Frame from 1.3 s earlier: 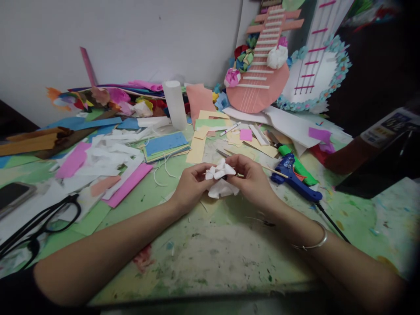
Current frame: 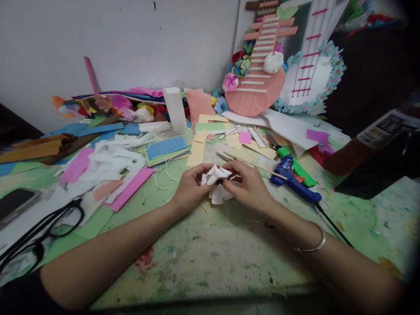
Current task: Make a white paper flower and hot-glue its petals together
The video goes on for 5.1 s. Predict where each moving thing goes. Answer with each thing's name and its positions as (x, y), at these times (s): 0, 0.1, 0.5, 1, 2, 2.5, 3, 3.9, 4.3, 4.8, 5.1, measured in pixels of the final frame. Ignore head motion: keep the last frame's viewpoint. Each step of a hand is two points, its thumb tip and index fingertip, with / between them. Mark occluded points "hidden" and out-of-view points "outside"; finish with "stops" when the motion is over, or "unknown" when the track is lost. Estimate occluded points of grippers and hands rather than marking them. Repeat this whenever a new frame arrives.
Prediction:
left hand: (221, 184)/(219, 171) (221, 184)/(218, 174) (218, 182)/(216, 180) (214, 178)/(210, 173) (223, 183)/(222, 179) (219, 181)/(220, 174) (215, 179)/(218, 170) (223, 184)/(214, 175) (220, 185)/(223, 171) (220, 181)/(218, 172) (224, 181)/(218, 173)
right hand: (226, 181)/(220, 174) (226, 180)/(221, 176) (228, 182)/(221, 180) (222, 179)/(219, 166) (228, 175)/(223, 159) (229, 177)/(215, 174) (227, 179)/(222, 160) (227, 177)/(214, 174) (228, 178)/(218, 157) (226, 178)/(223, 173) (224, 177)/(215, 180)

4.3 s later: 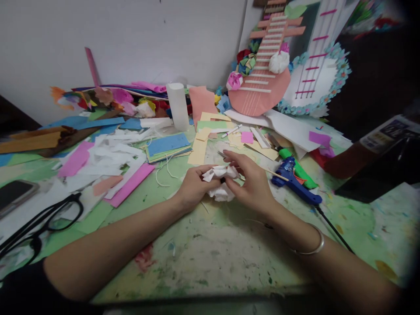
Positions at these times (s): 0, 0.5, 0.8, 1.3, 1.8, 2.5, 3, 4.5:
white paper flower: (220, 182) (220, 180) (216, 181) (214, 167) (216, 177) (216, 181) (217, 185) (215, 193)
left hand: (222, 184)/(225, 171) (222, 181)/(220, 171) (226, 180)/(220, 172) (206, 163)/(209, 155) (206, 156)/(215, 158) (208, 160)/(218, 158) (208, 202)/(222, 166) (215, 182)/(217, 176)
right hand: (230, 177)/(221, 155) (228, 177)/(225, 173) (227, 177)/(217, 179) (232, 182)/(225, 154) (224, 187)/(218, 157) (212, 197)/(215, 154) (238, 189)/(222, 177) (224, 186)/(223, 182)

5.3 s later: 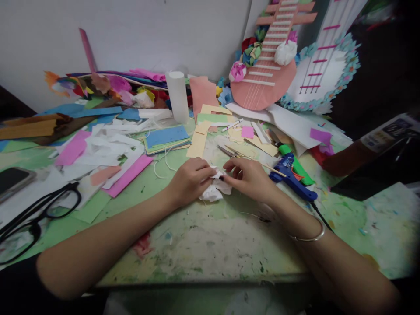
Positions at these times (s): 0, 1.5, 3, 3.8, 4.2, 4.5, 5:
white paper flower: (215, 186) (214, 185) (207, 182) (212, 190) stops
blue hot glue gun: (289, 175) (317, 142) (245, 171) (250, 176) stops
left hand: (212, 176)/(216, 175) (208, 177)/(220, 174) (205, 174)/(217, 157) (221, 200)/(245, 176) (220, 194)/(244, 177) stops
right hand: (224, 176)/(224, 172) (308, 158)/(318, 161) (241, 184)/(254, 191) (242, 190)/(250, 194) (241, 191)/(251, 193) (241, 190)/(248, 191) (242, 190)/(251, 194)

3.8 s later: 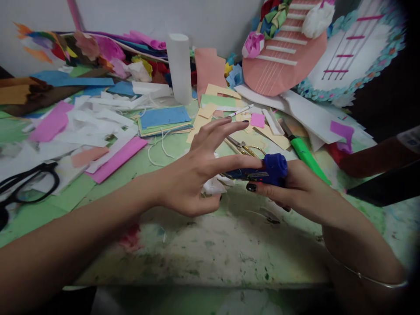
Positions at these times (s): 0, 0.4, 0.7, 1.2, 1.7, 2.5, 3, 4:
left hand: (228, 198)/(262, 170) (227, 190)/(260, 172) (229, 190)/(260, 172) (227, 188)/(257, 173) (226, 191)/(255, 172) (223, 189)/(253, 171) (225, 189)/(256, 173) (221, 188)/(252, 171)

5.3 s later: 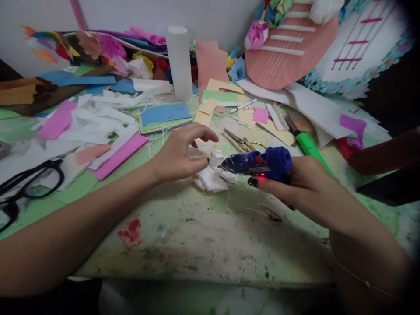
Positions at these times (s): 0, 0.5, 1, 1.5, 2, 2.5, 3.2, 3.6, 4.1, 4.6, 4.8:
blue hot glue gun: (261, 164) (286, 153) (307, 146) (323, 143) (316, 144) (315, 143) (343, 126) (281, 141) (241, 152) (240, 150) (239, 150)
left hand: (205, 157)/(219, 144) (209, 158)/(215, 157) (207, 155)/(211, 152) (216, 153)/(212, 157) (215, 160)/(217, 157) (215, 165)/(217, 165) (213, 165)/(215, 165) (213, 166)/(215, 166) (215, 166)/(216, 166) (211, 165)/(215, 164) (214, 162)/(215, 162)
right hand: (254, 181)/(273, 189) (275, 173)/(300, 190) (291, 167)/(289, 168) (302, 164)/(296, 164) (298, 165)/(293, 165) (297, 165)/(292, 164) (292, 151)/(301, 154) unknown

